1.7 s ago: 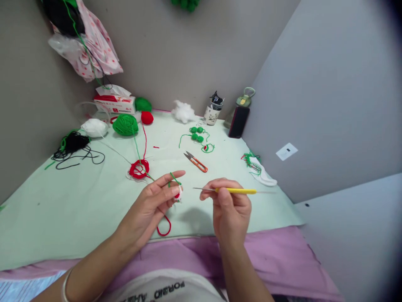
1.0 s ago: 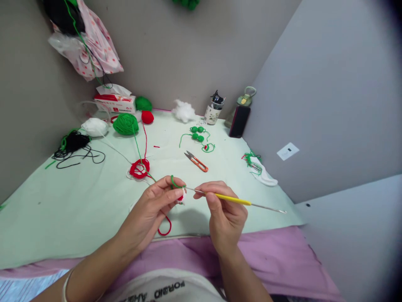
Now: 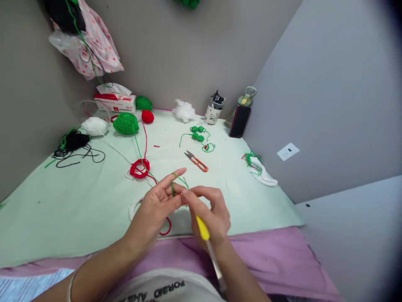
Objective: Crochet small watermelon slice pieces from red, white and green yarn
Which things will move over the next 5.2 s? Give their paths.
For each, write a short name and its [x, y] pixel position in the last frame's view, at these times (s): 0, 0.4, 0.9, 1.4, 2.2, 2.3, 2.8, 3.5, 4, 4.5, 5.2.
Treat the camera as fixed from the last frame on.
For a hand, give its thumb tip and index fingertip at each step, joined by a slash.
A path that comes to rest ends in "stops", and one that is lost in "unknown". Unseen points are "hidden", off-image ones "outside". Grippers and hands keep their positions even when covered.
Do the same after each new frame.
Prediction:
yellow-handled crochet hook: [203, 228] [225, 193] [228, 186] [238, 207] [232, 229] [229, 232] [226, 199] [227, 195] [229, 197] [232, 195] [228, 200]
left hand: [190, 190]/[186, 168] [190, 189]/[190, 173] [189, 192]/[190, 177] [189, 193]/[190, 178] [188, 191]/[187, 177] [188, 191]/[187, 178] [187, 192]/[187, 178] [180, 182]/[190, 172] [179, 185]/[187, 174] [186, 175]/[203, 178] [179, 180]/[192, 173]
right hand: [194, 201]/[183, 194] [206, 188]/[199, 189] [215, 186]/[203, 189] [211, 200]/[201, 198] [202, 208]/[193, 203] [198, 210]/[190, 204] [205, 190]/[198, 190] [207, 193]/[198, 197] [208, 193]/[197, 196] [215, 196]/[205, 199] [203, 197]/[192, 198]

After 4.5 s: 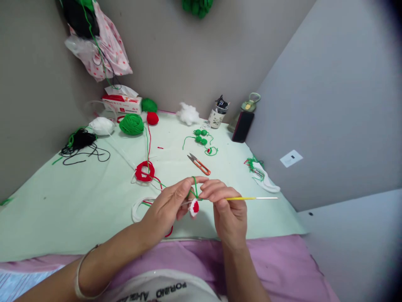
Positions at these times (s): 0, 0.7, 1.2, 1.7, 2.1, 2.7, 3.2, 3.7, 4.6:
yellow-handled crochet hook: [237, 199] [233, 204] [228, 206] [231, 198] [232, 200] [204, 237] [237, 194] [219, 213] [225, 203]
crochet watermelon slice in progress: [195, 207] [190, 202] [189, 197] [192, 194] [192, 194] [192, 196] [188, 199] [190, 197] [191, 201]
left hand: [192, 178]/[207, 181] [185, 182]/[197, 176] [180, 170]/[183, 169] [185, 176]/[188, 168] [182, 190]/[193, 177] [194, 192]/[190, 171] [191, 193]/[191, 175] [192, 192]/[190, 172] [195, 202]/[197, 180]
right hand: [220, 199]/[210, 202] [208, 200]/[198, 201] [202, 198]/[192, 199] [207, 191]/[199, 194] [207, 190]/[199, 191] [194, 205]/[187, 199] [220, 192]/[212, 194] [196, 199]/[189, 192] [202, 197]/[193, 195]

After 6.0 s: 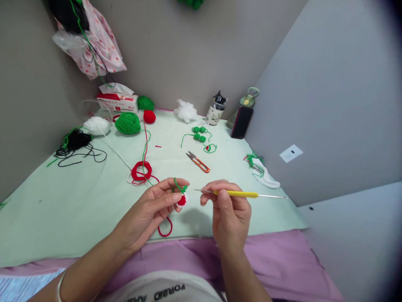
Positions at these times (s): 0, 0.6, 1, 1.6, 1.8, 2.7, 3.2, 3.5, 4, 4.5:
yellow-handled crochet hook: [237, 194] [231, 198] [228, 191] [237, 209] [231, 230] [217, 224] [228, 192] [231, 188] [238, 210] [214, 244]
crochet watermelon slice in progress: [182, 200] [186, 203] [189, 202] [186, 201] [188, 199] [187, 201] [191, 200] [189, 199] [185, 197] [184, 196]
left hand: [185, 192]/[187, 183] [191, 197]/[193, 185] [191, 199]/[189, 173] [189, 196]/[188, 176] [192, 195]/[189, 173] [190, 190]/[192, 177] [194, 194]/[196, 181] [193, 194]/[195, 181] [191, 193]/[192, 178] [185, 183]/[190, 173]
right hand: [219, 188]/[210, 190] [208, 193]/[199, 192] [210, 189]/[202, 191] [210, 203]/[200, 200] [197, 209]/[189, 202] [198, 201]/[191, 193] [210, 188]/[199, 189] [218, 187]/[207, 193] [209, 203]/[198, 201] [195, 209]/[183, 204]

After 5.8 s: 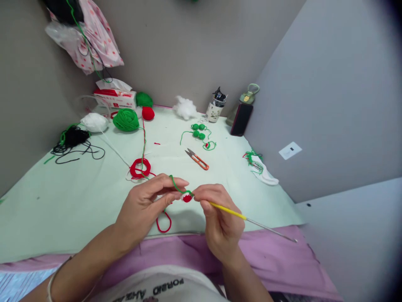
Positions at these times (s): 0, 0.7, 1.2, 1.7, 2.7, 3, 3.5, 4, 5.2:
yellow-handled crochet hook: [229, 211] [203, 240] [231, 194] [219, 210] [233, 190] [238, 206] [224, 225] [226, 194] [232, 191]
left hand: [182, 192]/[187, 186] [188, 189]/[190, 174] [186, 192]/[190, 174] [188, 188]/[192, 175] [186, 193]/[190, 181] [186, 193]/[188, 177] [188, 193]/[187, 176] [190, 191]/[191, 174] [186, 192]/[190, 180]
right hand: [202, 200]/[193, 199] [191, 207]/[181, 200] [210, 190]/[201, 192] [198, 196]/[190, 189] [214, 190]/[203, 191] [210, 200]/[200, 197] [197, 206]/[186, 200] [207, 190]/[197, 191] [212, 190]/[201, 191]

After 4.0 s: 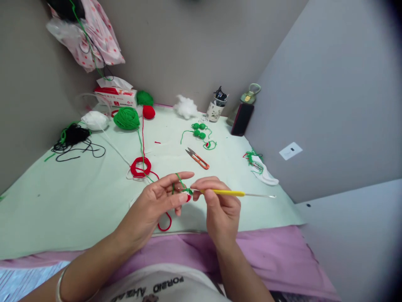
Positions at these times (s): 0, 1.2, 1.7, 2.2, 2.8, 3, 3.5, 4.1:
yellow-handled crochet hook: [226, 193] [232, 191] [227, 219] [215, 234] [227, 194] [219, 207] [224, 188] [228, 219]
crochet watermelon slice in progress: [188, 195] [186, 196] [184, 191] [182, 193] [190, 196] [188, 193] [188, 194] [181, 190]
right hand: [208, 189]/[197, 190] [212, 189]/[201, 190] [202, 204]/[190, 200] [193, 206]/[183, 198] [207, 190]/[198, 191] [195, 194]/[187, 188] [204, 184]/[196, 184] [201, 201]/[190, 193]

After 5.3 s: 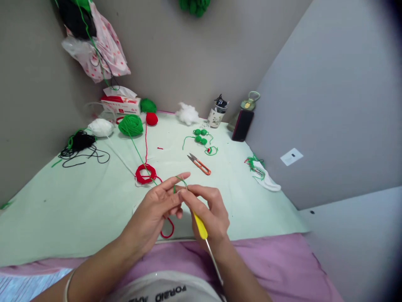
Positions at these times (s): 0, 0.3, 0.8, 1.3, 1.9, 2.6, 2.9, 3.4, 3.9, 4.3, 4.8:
yellow-handled crochet hook: [201, 226] [215, 190] [227, 192] [209, 224] [209, 217] [218, 192] [206, 223] [188, 225] [165, 236] [155, 225] [153, 224]
crochet watermelon slice in progress: [183, 193] [184, 196] [181, 198] [181, 199] [181, 199] [185, 197] [179, 206] [167, 203] [160, 205] [158, 194] [159, 195]
orange thread snips: [200, 164] [200, 164] [200, 164] [200, 164] [200, 164] [200, 164] [200, 164] [200, 164] [200, 164] [200, 163] [190, 180]
left hand: [190, 189]/[191, 175] [185, 190]/[187, 177] [186, 193]/[187, 181] [182, 193]/[185, 177] [182, 190]/[186, 177] [183, 194]/[180, 173] [184, 193]/[184, 175] [173, 188]/[167, 189] [159, 188]/[152, 190] [154, 181]/[146, 182] [157, 182]/[151, 181]
right hand: [195, 200]/[185, 193] [202, 187]/[192, 188] [210, 191]/[198, 192] [195, 203]/[183, 197] [193, 200]/[183, 193] [198, 187]/[189, 188] [189, 203]/[179, 193] [180, 194]/[171, 186] [188, 191]/[188, 204] [204, 169]/[202, 167] [200, 181]/[187, 191]

